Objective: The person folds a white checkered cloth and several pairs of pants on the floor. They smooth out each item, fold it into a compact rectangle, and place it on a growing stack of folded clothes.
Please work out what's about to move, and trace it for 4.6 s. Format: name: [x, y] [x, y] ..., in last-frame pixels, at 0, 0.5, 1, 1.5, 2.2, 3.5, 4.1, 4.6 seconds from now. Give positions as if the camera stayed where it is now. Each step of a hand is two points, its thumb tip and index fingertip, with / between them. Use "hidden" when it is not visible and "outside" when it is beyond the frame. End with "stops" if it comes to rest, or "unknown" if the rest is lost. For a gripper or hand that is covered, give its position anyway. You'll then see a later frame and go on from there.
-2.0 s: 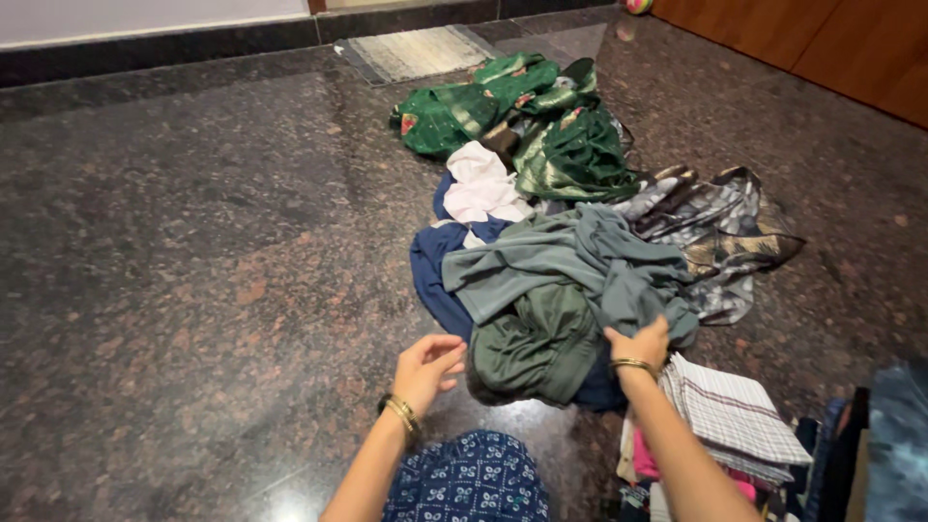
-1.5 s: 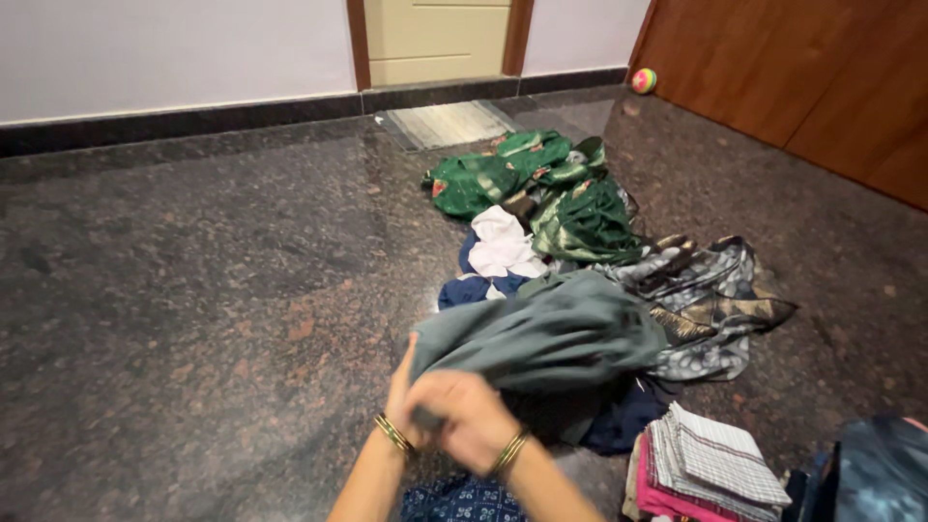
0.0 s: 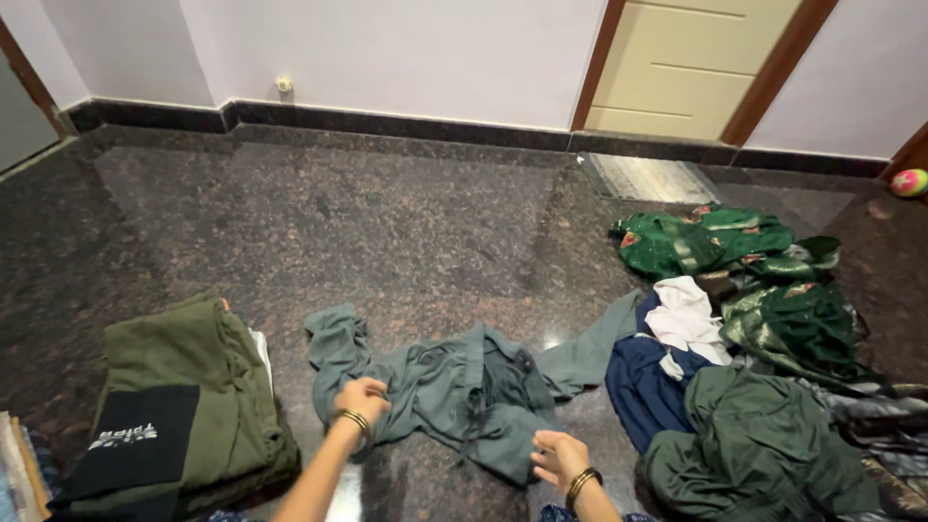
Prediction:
grey-teal drawstring pants: [457, 389] [459, 385] [457, 395] [459, 384] [487, 219] [545, 228] [488, 190] [523, 194]
left hand: [389, 405]/[382, 387] [455, 403]/[455, 394] [474, 347]/[469, 340] [385, 315]/[387, 303] [264, 87]/[280, 94] outside outside outside
right hand: [541, 430]/[538, 430] [528, 413]/[538, 393] [513, 446]/[524, 427] [553, 420]/[556, 408] [685, 163]/[716, 170] outside/[820, 14] outside outside

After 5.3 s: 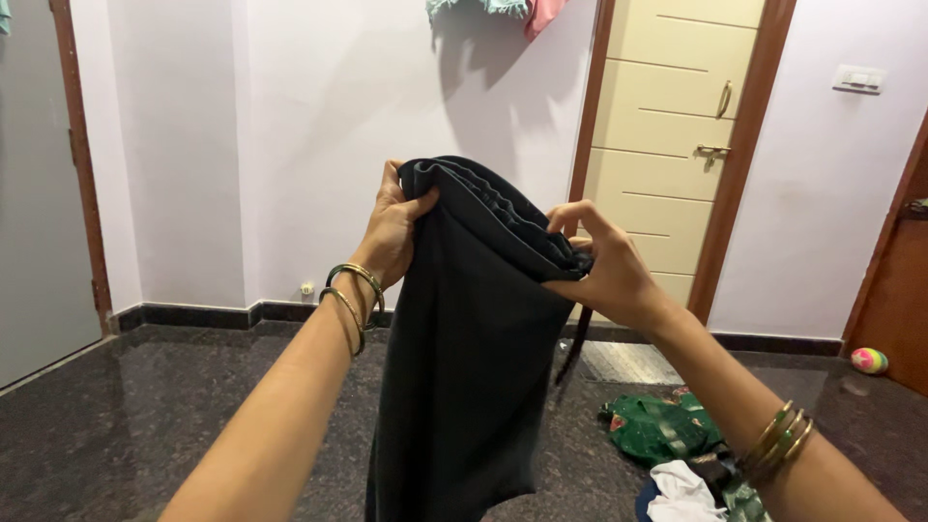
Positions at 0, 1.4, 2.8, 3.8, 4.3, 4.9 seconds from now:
grey-teal drawstring pants: [471, 348] [506, 336] [498, 322] [464, 397] [473, 405] [459, 402]
left hand: [436, 186]/[418, 176] [480, 175]/[487, 154] [440, 360]/[432, 329] [413, 302]/[443, 315] [408, 305]/[436, 313] [399, 285]/[421, 301]
right hand: [542, 284]/[549, 229] [566, 205]/[571, 145] [553, 153]/[528, 139] [542, 382]/[530, 374] [593, 371]/[587, 306] [587, 350]/[576, 312]

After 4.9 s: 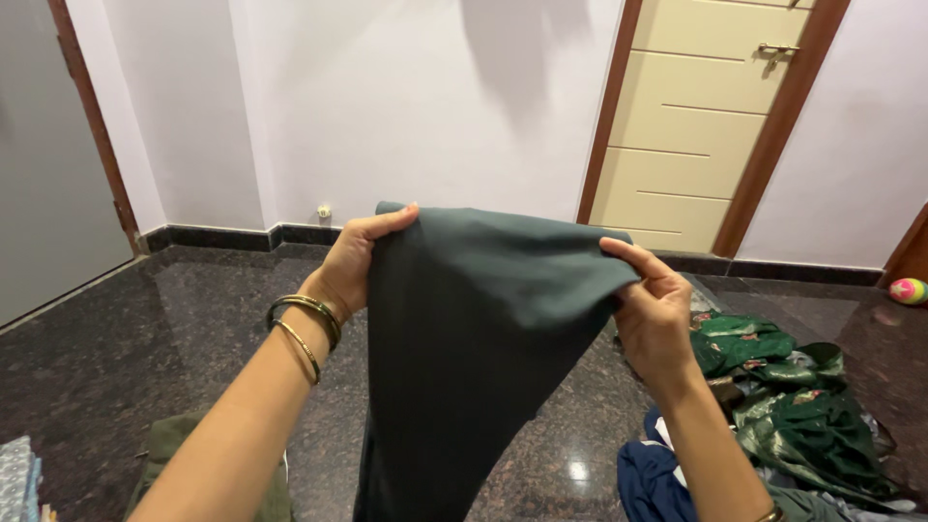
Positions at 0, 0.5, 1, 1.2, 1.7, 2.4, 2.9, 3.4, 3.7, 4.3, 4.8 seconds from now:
grey-teal drawstring pants: [471, 334] [471, 324] [492, 322] [492, 324] [500, 355] [494, 330] [483, 354] [480, 365] [481, 358] [450, 363] [442, 301]
left hand: [407, 207]/[431, 225] [378, 186]/[408, 203] [412, 200]/[409, 221] [420, 196]/[430, 226] [437, 219]/[457, 245] [411, 215]/[449, 233] [440, 251]/[466, 268] [502, 244]/[535, 267] [521, 251]/[542, 276] [480, 229]/[501, 259] [402, 200]/[451, 214]
right hand: [615, 283]/[606, 241] [635, 245]/[619, 214] [653, 206]/[636, 195] [643, 201]/[627, 198] [588, 227]/[569, 242] [582, 255]/[572, 235] [560, 256]/[555, 240] [528, 331]/[543, 322] [497, 345]/[506, 336] [489, 343]/[533, 323] [550, 398]/[552, 382]

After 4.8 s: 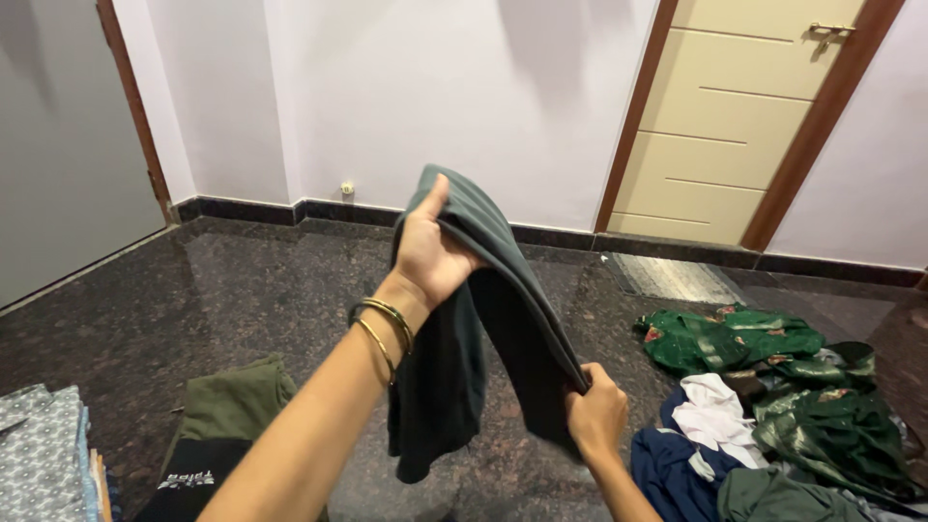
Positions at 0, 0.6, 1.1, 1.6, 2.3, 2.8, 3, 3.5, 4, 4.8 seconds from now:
grey-teal drawstring pants: [471, 283] [453, 260] [490, 348] [489, 338] [560, 294] [516, 379] [523, 412] [532, 451] [539, 460] [507, 443]
left hand: [437, 178]/[485, 194] [344, 199]/[400, 195] [418, 310]/[426, 313] [477, 320]/[461, 275] [395, 414]/[398, 396] [404, 298]/[393, 299] [438, 320]/[412, 320] [534, 479]/[538, 445] [568, 496]/[578, 479] [531, 438]/[541, 450]
right hand: [575, 385]/[578, 370] [657, 374]/[657, 355] [602, 192]/[600, 170] [527, 161]/[505, 134] [754, 79]/[761, 82] [798, 365]/[812, 370] [785, 441]/[800, 443] [790, 474]/[809, 484] [798, 493]/[812, 494] [656, 416]/[657, 416]

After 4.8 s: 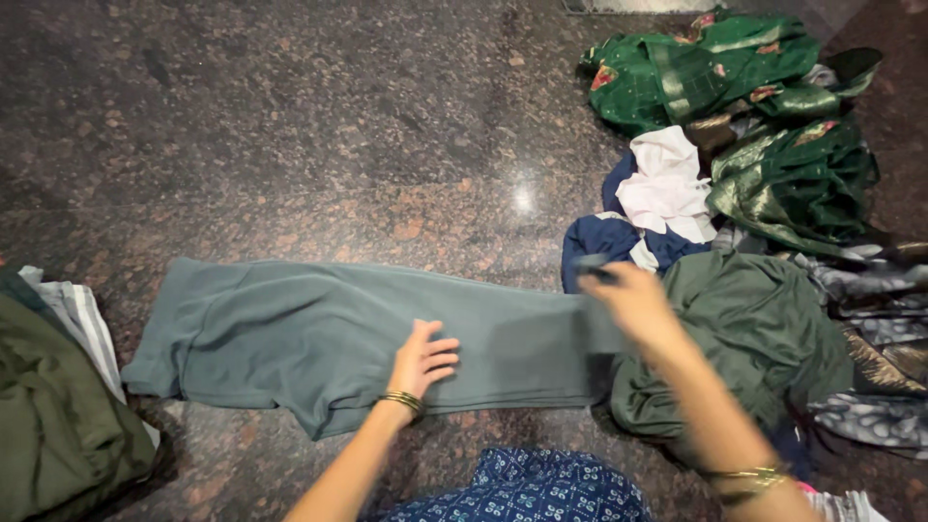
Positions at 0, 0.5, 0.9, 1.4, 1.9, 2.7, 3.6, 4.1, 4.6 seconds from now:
grey-teal drawstring pants: [384, 341] [348, 329] [384, 330] [359, 336] [371, 341] [395, 342] [364, 359] [371, 369] [345, 376]
left hand: [420, 325]/[440, 327] [405, 349]/[384, 317] [361, 407]/[344, 384] [353, 440]/[361, 428] [241, 383]/[221, 368] [247, 351]/[247, 339] [247, 365]/[224, 360] [281, 370]/[250, 361] [277, 330]/[276, 314]
right hand: [588, 286]/[590, 283] [548, 344]/[575, 351] [580, 307]/[606, 298] [433, 381]/[440, 367] [560, 335]/[607, 321] [531, 273]/[541, 259] [461, 370]/[486, 372] [448, 399]/[466, 387] [325, 352]/[328, 319]

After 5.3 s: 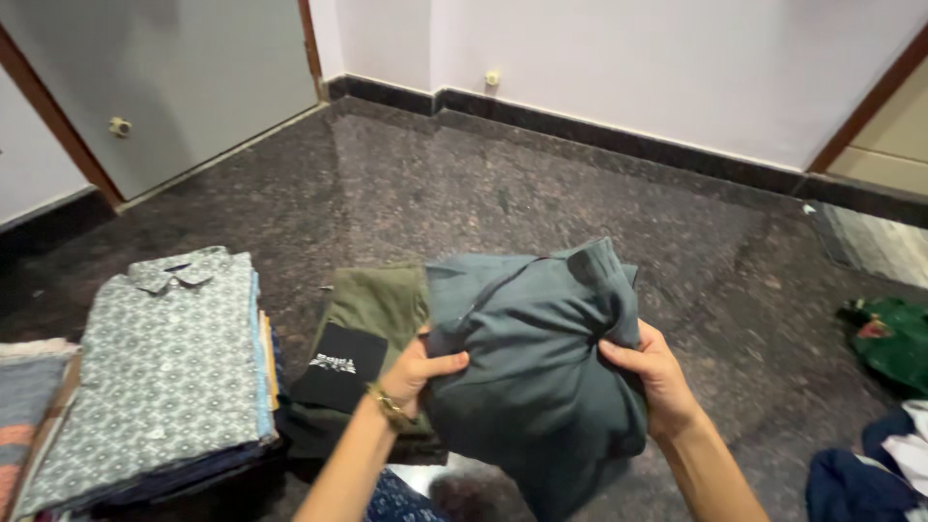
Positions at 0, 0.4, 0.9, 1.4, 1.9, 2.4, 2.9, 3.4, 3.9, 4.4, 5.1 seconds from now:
grey-teal drawstring pants: [534, 362] [381, 328] [365, 341] [375, 344] [375, 344] [375, 344] [375, 344] [375, 344] [375, 344] [375, 344] hidden
dark olive green pants: outside outside outside outside outside outside outside outside [638, 415] [640, 422] [858, 210]
left hand: [468, 358]/[475, 319] [331, 244]/[318, 205] [361, 381]/[341, 339] [335, 401]/[371, 361] [601, 432]/[608, 390] outside outside [790, 430]/[770, 419] [602, 319]/[600, 291] [570, 323]/[601, 327] outside
right hand: [604, 341]/[587, 318] [457, 259]/[450, 254] [411, 396]/[447, 360] [470, 442]/[494, 404] [647, 475]/[660, 442] outside outside [763, 481]/[814, 441] [862, 459]/[863, 420] outside outside

